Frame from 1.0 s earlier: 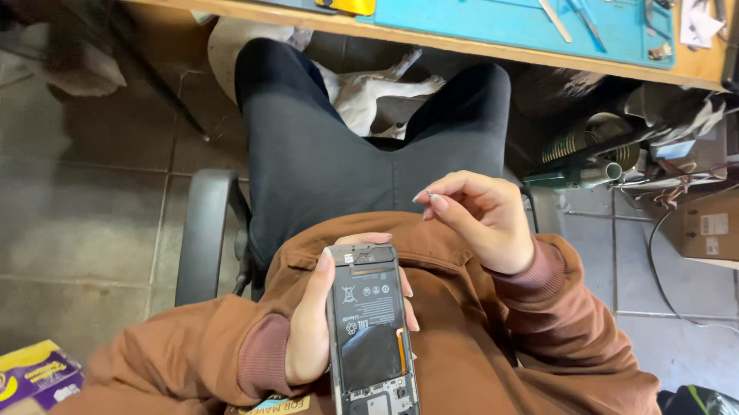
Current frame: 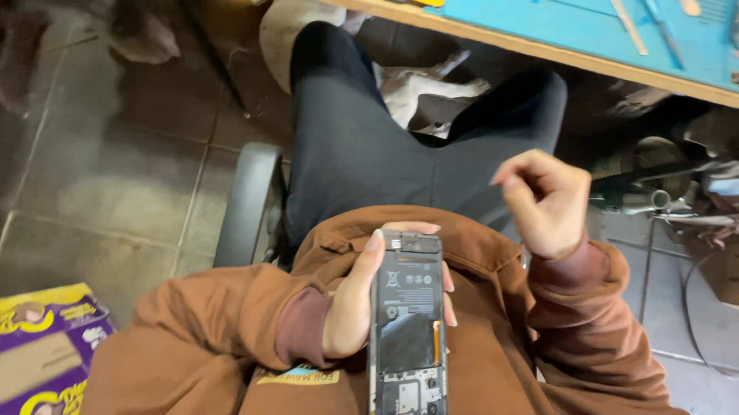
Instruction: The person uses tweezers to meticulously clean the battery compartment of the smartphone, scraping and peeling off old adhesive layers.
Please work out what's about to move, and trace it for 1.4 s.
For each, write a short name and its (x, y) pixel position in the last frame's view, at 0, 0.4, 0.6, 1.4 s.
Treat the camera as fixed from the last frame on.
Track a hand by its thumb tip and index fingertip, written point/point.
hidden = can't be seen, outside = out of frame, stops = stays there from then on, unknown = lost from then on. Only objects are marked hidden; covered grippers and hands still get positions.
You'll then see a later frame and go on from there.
opened smartphone with exposed battery: (410, 326) (435, 317) (441, 315) (445, 316)
left hand: (379, 236)/(435, 232) (417, 217)/(472, 223) (427, 212)/(483, 221) (413, 209)/(492, 222)
right hand: (509, 177)/(492, 177) (546, 157)/(574, 156) (560, 178)/(576, 167) (521, 357)/(498, 303)

